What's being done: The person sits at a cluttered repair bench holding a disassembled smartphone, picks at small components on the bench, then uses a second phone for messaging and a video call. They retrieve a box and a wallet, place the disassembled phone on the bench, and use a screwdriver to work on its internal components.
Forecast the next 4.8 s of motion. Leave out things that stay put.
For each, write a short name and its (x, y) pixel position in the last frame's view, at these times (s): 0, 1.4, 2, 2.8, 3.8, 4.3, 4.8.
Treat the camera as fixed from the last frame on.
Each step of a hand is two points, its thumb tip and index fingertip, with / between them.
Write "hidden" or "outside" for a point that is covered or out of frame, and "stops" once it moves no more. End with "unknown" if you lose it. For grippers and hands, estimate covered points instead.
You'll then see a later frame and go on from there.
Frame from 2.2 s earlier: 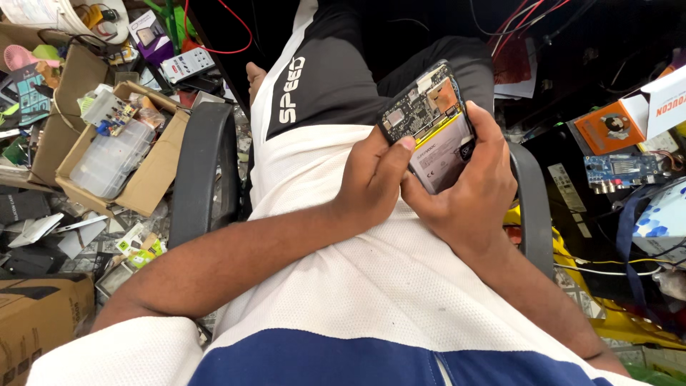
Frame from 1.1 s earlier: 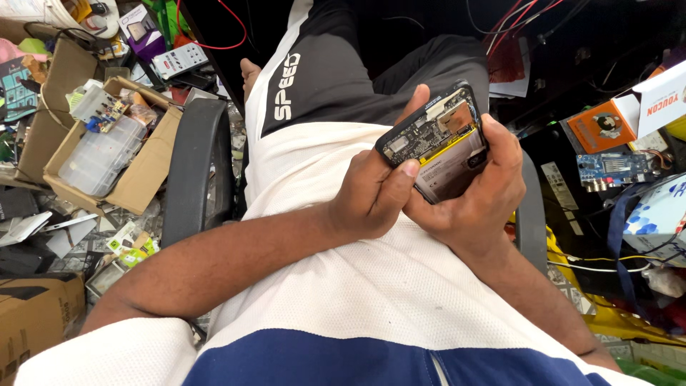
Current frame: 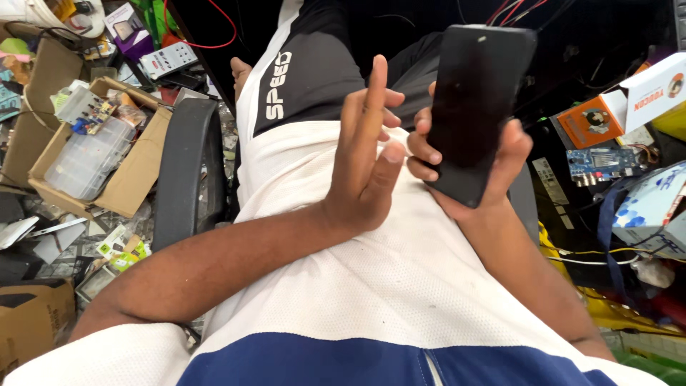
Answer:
disassembled black smartphone: (478, 113) (386, 191) (421, 177) (420, 166) (413, 165) stops
left hand: (396, 150)/(375, 72) (379, 209)/(374, 176) (406, 170)/(391, 136) (411, 153)/(386, 132) (405, 154)/(382, 133) stops
right hand: (506, 131)/(438, 102) (398, 215)/(374, 140) (429, 169)/(376, 157) (423, 149)/(379, 155) (418, 149)/(375, 156) stops

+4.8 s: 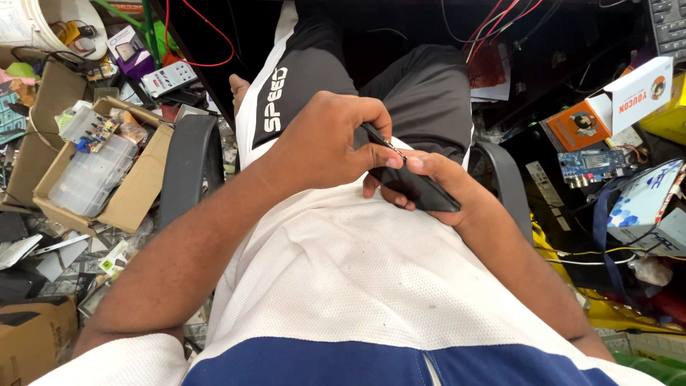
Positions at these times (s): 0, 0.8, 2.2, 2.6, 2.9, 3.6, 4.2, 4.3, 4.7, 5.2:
disassembled black smartphone: (411, 172) (409, 165) outside outside outside hidden hidden hidden hidden hidden
left hand: (402, 162)/(379, 141) (400, 155)/(378, 135) (314, 106)/(311, 66) (323, 163)/(331, 156) (345, 159)/(356, 152) (359, 168)/(367, 154) (360, 155)/(365, 147) (361, 153)/(366, 147) (366, 150)/(371, 147) (368, 143)/(373, 141)
right hand: (414, 159)/(373, 164) (420, 121)/(372, 159) outside outside outside (400, 7)/(407, 8) (379, 33)/(403, 53) (379, 34)/(403, 52) (383, 33)/(408, 51) (404, 20)/(399, 8)

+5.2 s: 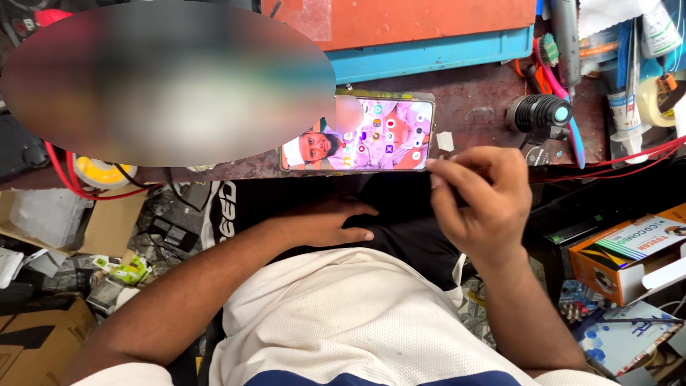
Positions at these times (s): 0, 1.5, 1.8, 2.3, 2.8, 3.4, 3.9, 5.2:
left hand: (369, 240)/(375, 214) (379, 229)/(383, 209) (371, 216)/(382, 210) (369, 214)/(382, 210) (370, 214)/(382, 208) (371, 213)/(383, 208) (375, 215)/(385, 209) (367, 208)/(372, 204)
right hand: (439, 167)/(435, 156) (479, 90)/(468, 56) (479, 95)/(456, 69) (447, 153)/(416, 128) (447, 122)/(482, 89) (454, 120)/(455, 82) (425, 101)/(429, 93) (425, 110)/(415, 83)

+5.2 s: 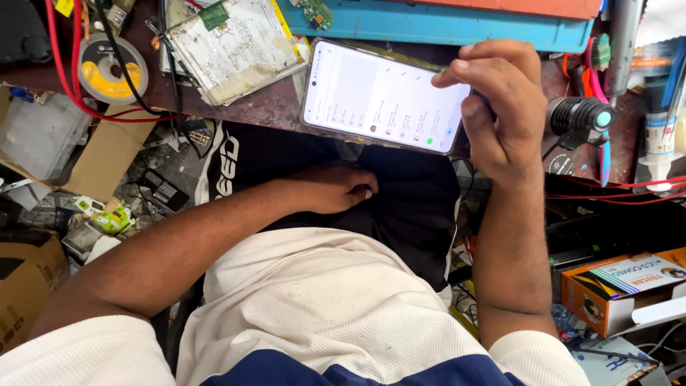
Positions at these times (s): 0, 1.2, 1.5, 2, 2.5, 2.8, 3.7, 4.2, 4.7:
right hand: (457, 95)/(452, 65) (451, 116)/(445, 101) (430, 108)/(420, 96) (513, 77)/(513, 52) (480, 91)/(461, 60) (480, 99)/(456, 71) (410, 125)/(398, 55) (475, 106)/(473, 46) (498, 91)/(499, 51)

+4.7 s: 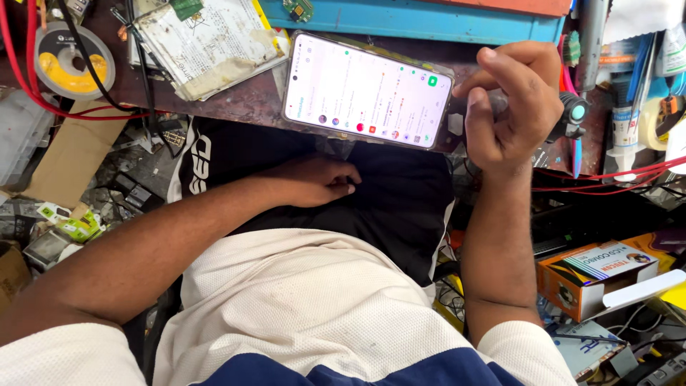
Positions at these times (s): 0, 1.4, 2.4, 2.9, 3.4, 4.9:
smartphone in clear case: (368, 91) (368, 91) (368, 91) (368, 91) (369, 99) (633, 1)
left hand: (352, 193)/(355, 184) (360, 190)/(363, 181) (353, 181)/(361, 181) (353, 183)/(357, 178) (355, 191)/(358, 185) (354, 156)/(371, 122)
right hand: (476, 87)/(477, 48) (398, 86)/(432, 15) (463, 81)/(476, 27) (454, 102)/(449, 54) (395, 138)/(410, 31) (548, 65)/(644, 23)

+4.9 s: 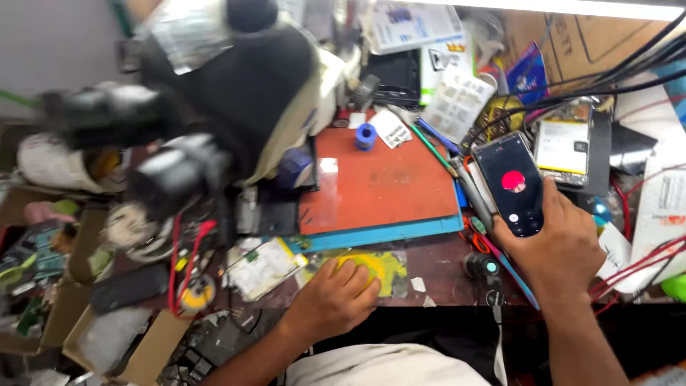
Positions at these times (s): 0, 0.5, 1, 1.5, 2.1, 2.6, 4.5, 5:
orange and white box: hidden hidden outside outside (496, 240) (438, 318) (492, 112) hidden
dark red plastic-wrapped packet: hidden hidden hidden hidden outside hidden hidden (9, 112)
left hand: (370, 309)/(376, 280) (391, 307)/(391, 267) outside outside (392, 319)/(404, 314) (414, 360)/(379, 280) unknown
right hand: (499, 217)/(549, 182) (488, 201)/(536, 161) (512, 191)/(561, 166) (535, 195)/(583, 172) (530, 334)/(496, 216) (389, 340)/(448, 255) (484, 160)/(488, 113) unknown

